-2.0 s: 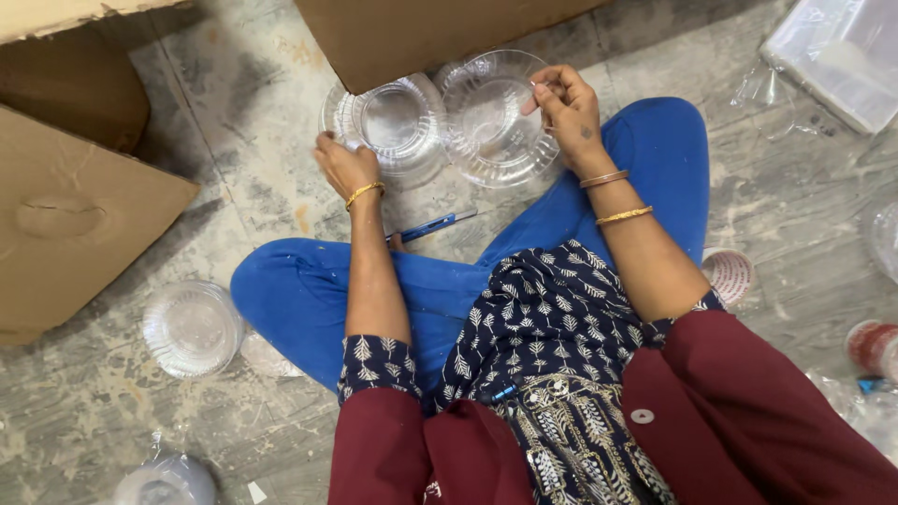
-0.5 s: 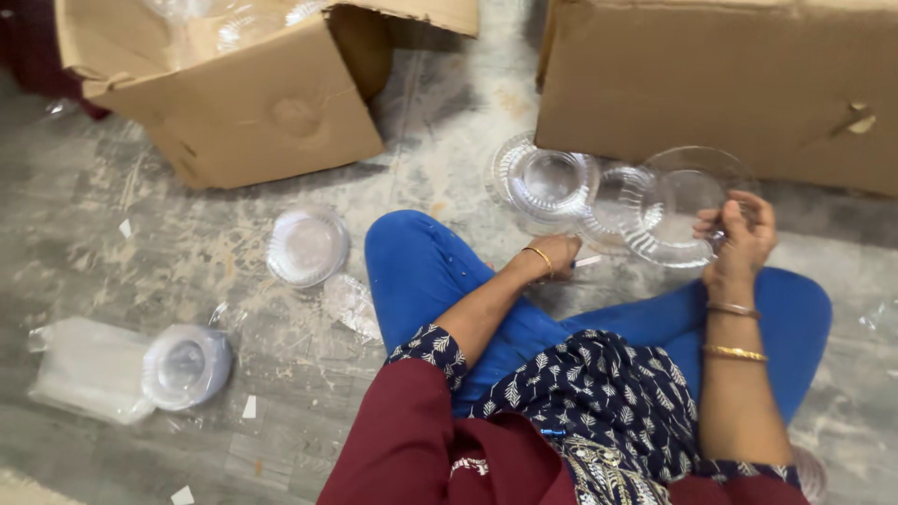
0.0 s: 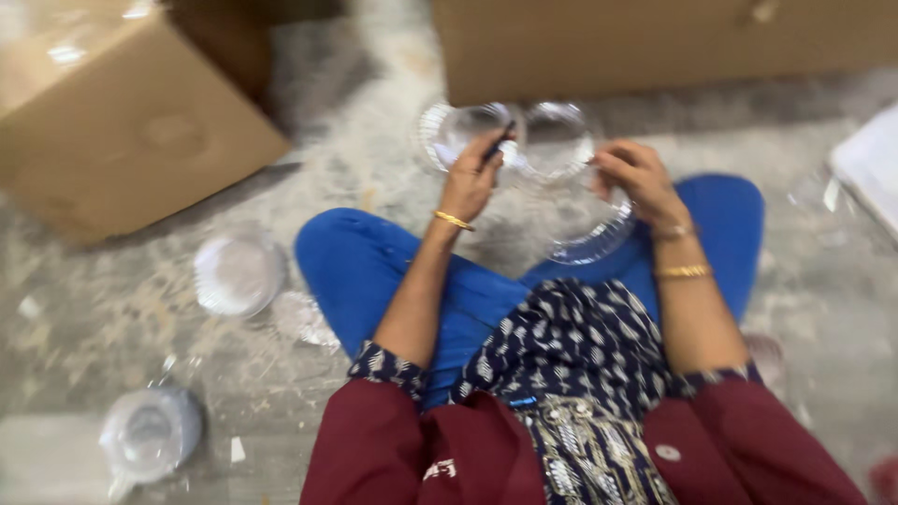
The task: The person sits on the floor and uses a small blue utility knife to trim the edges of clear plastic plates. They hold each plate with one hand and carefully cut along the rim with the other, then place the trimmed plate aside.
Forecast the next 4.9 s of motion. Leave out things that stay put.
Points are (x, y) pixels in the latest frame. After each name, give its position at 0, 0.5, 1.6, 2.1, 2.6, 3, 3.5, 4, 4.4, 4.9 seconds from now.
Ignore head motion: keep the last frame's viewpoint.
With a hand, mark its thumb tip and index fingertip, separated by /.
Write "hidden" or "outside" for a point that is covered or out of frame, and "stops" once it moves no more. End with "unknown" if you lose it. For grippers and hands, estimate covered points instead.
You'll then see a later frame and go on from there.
blue utility knife: (494, 146) (535, 153) (518, 171) (518, 176) (522, 165) (527, 161) (531, 160) (516, 147) (511, 153) (515, 160)
left hand: (501, 156)/(510, 135) (531, 150)/(545, 153) (563, 179)/(546, 175) (567, 188)/(545, 179) (567, 174)/(544, 167) (565, 161)/(553, 157) (562, 163)/(553, 156) (550, 146)/(538, 145) (562, 165)/(535, 153) (561, 172)/(539, 161)
right hand: (602, 157)/(595, 160) (588, 166)/(579, 173) (580, 170)/(573, 175) (578, 175)/(572, 183) (581, 168)/(576, 177) (578, 167)/(573, 175) (581, 167)/(574, 173) (584, 150)/(576, 155) (586, 151)/(580, 156) (582, 161)/(575, 167)

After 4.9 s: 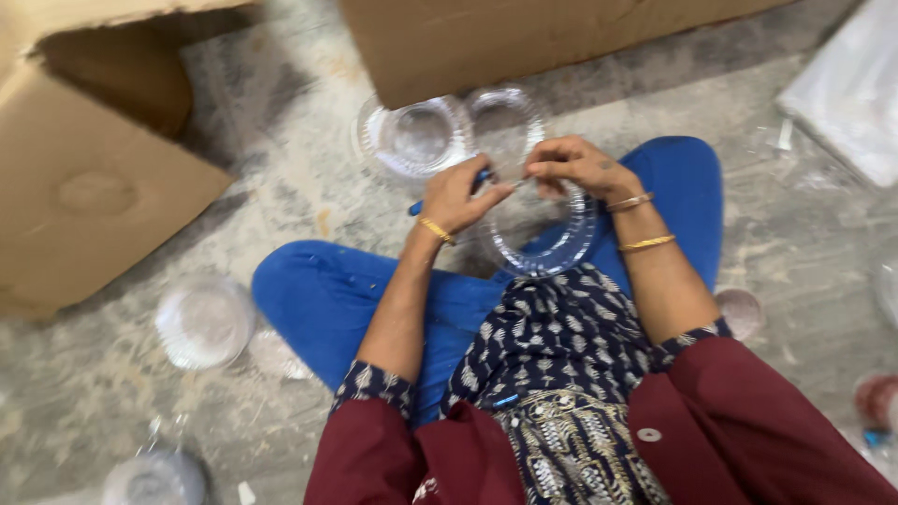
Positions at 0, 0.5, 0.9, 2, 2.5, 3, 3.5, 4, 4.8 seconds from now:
blue utility knife: (460, 188) (459, 191) (465, 194) (461, 170) (455, 165) (448, 159) (443, 167) (446, 176) (455, 177)
clear ribbed plastic plate: (539, 222) (538, 223) (538, 225) (527, 168) (522, 149) (524, 150) (526, 171) (525, 178) (532, 186)
left hand: (512, 189)/(488, 178) (510, 190)/(486, 182) (512, 193)/(486, 191) (491, 166)/(478, 159) (476, 155)/(472, 120) (468, 144)/(457, 117) (485, 163)/(464, 151) (493, 160)/(472, 153) (498, 166)/(473, 178)
right hand: (533, 169)/(528, 175) (532, 171)/(527, 178) (535, 174)/(528, 180) (550, 123)/(545, 132) (557, 111)/(549, 110) (556, 118)/(546, 109) (545, 137)/(535, 130) (543, 143)/(533, 135) (545, 148)/(533, 142)

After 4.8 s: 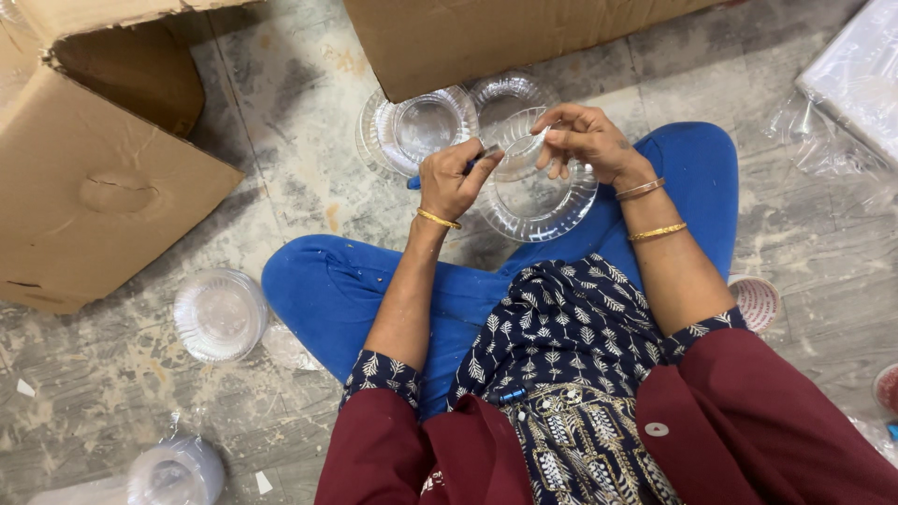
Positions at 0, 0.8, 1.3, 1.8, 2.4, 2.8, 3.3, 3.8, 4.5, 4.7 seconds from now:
clear ribbed plastic plate: (537, 174) (532, 164) (533, 162) (533, 155) (532, 157) (532, 154) stops
left hand: (501, 154)/(476, 168) (500, 152)/(468, 155) (498, 144)/(471, 164) (498, 144)/(469, 158) (497, 147)/(468, 164) (493, 145)/(467, 157) (495, 146)/(466, 156) (499, 148)/(466, 151) (497, 143)/(469, 140) (497, 146)/(474, 152)
right hand: (550, 134)/(538, 129) (550, 126)/(540, 119) (552, 123)/(542, 117) (553, 117)/(543, 112) (553, 118)/(543, 112) (555, 117)/(547, 111) (561, 110)/(551, 102) stops

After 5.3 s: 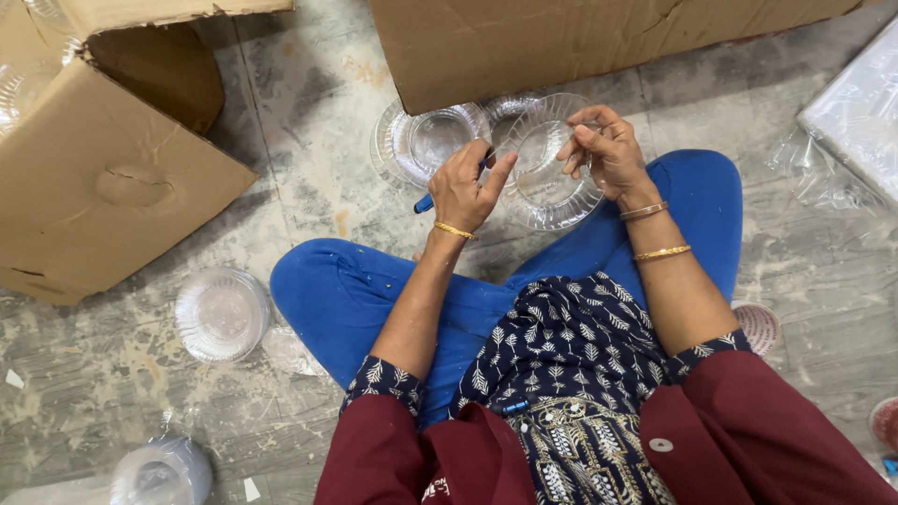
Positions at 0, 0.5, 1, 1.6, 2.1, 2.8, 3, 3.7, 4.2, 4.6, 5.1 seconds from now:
blue utility knife: (462, 181) (468, 172) (467, 163) (470, 173) (476, 178) (468, 175) (470, 176) (462, 175) (462, 174) (461, 175) (477, 168)
clear ribbed plastic plate: (549, 161) (545, 163) (541, 181) (543, 193) (543, 200) (544, 197) (544, 197) (544, 188) stops
left hand: (513, 157)/(489, 164) (505, 157)/(487, 151) (509, 163)/(488, 146) (512, 166)/(496, 162) (517, 175)/(496, 181) (520, 171)/(493, 169) (518, 169)/(493, 175) (517, 166)/(489, 168) (516, 163)/(491, 169) (515, 163)/(490, 172) (511, 154)/(501, 157)
right hand: (579, 127)/(573, 119) (574, 129)/(566, 122) (563, 145)/(553, 138) (559, 155)/(548, 150) (559, 161)/(548, 156) (559, 157)/(549, 153) (560, 158)/(549, 153) (560, 150)/(552, 144) stops

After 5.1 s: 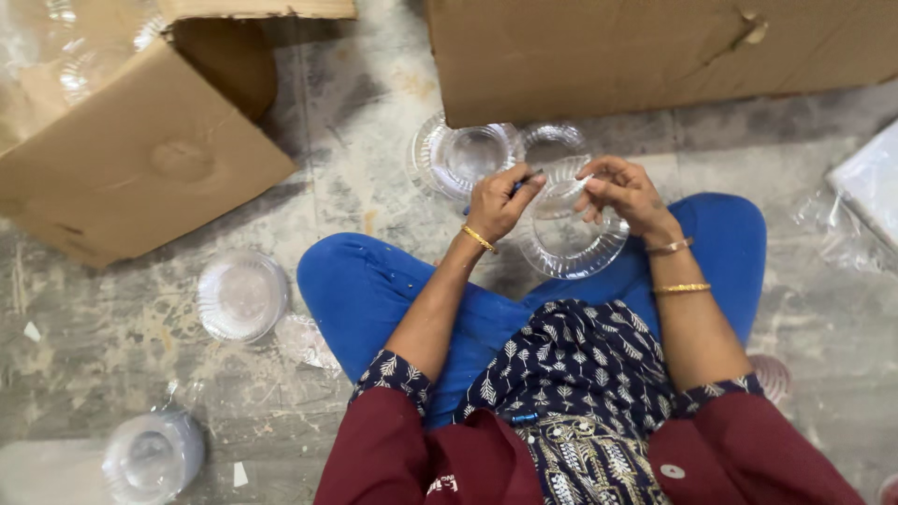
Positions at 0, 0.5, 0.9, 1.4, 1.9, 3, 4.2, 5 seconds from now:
blue utility knife: (508, 191) (497, 180) (492, 187) (298, 218) (230, 348) (447, 212) stops
clear ribbed plastic plate: (571, 217) (579, 206) (574, 196) (341, 117) (252, 293) (231, 301) stops
clear ribbed plastic plate: (553, 159) (553, 159) (553, 159) (553, 159) (553, 159) (549, 169) (576, 211) (579, 216)
left hand: (542, 181)/(532, 183) (527, 172)/(526, 168) (529, 163)/(525, 161) (287, 185)/(285, 182) (213, 329)/(210, 337) (424, 155)/(460, 162) (452, 166)/(467, 159) (445, 171)/(457, 164)
right hand: (591, 184)/(582, 177) (593, 174)/(585, 168) (591, 169)/(581, 163) (612, 156)/(599, 151) (608, 167)/(601, 162) (577, 186)/(600, 156) (610, 188)/(625, 170) (621, 179)/(625, 170)

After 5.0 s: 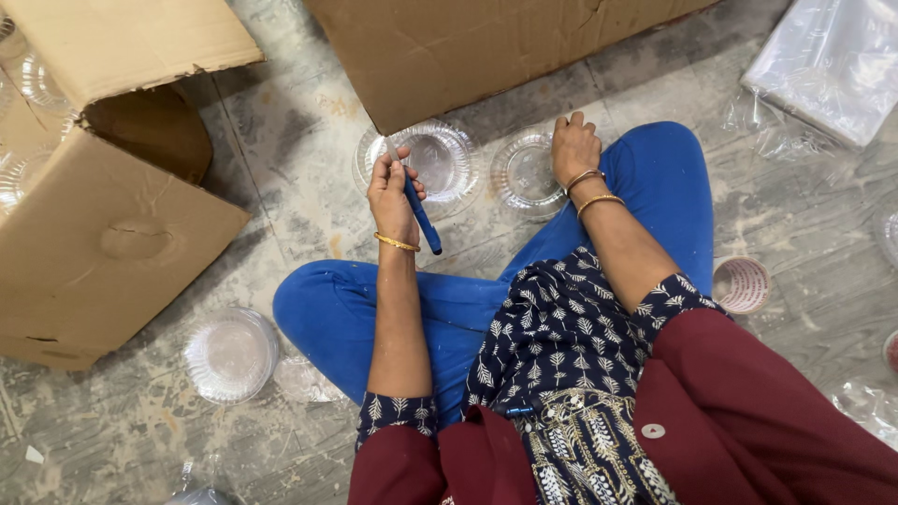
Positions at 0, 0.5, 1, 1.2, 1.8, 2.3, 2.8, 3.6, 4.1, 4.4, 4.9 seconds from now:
blue utility knife: (415, 203) (404, 170) (446, 171) (451, 169) (456, 169) (456, 169) (455, 169) (449, 180) stops
clear ribbed plastic plate: (535, 173) (526, 150) (518, 163) (516, 164) (520, 162) (520, 165) (519, 160) (521, 158) (521, 154) stops
left hand: (397, 162)/(406, 152) (402, 156)/(412, 147) (482, 165)/(451, 176) (484, 168)/(452, 179) (479, 158)/(459, 176) stops
right hand: (561, 126)/(562, 116) (551, 104)/(556, 97) (540, 112)/(542, 107) (535, 113)/(537, 108) (534, 111)/(537, 107) (534, 113)/(535, 109) (537, 108)/(539, 104) (537, 108)/(540, 104) stops

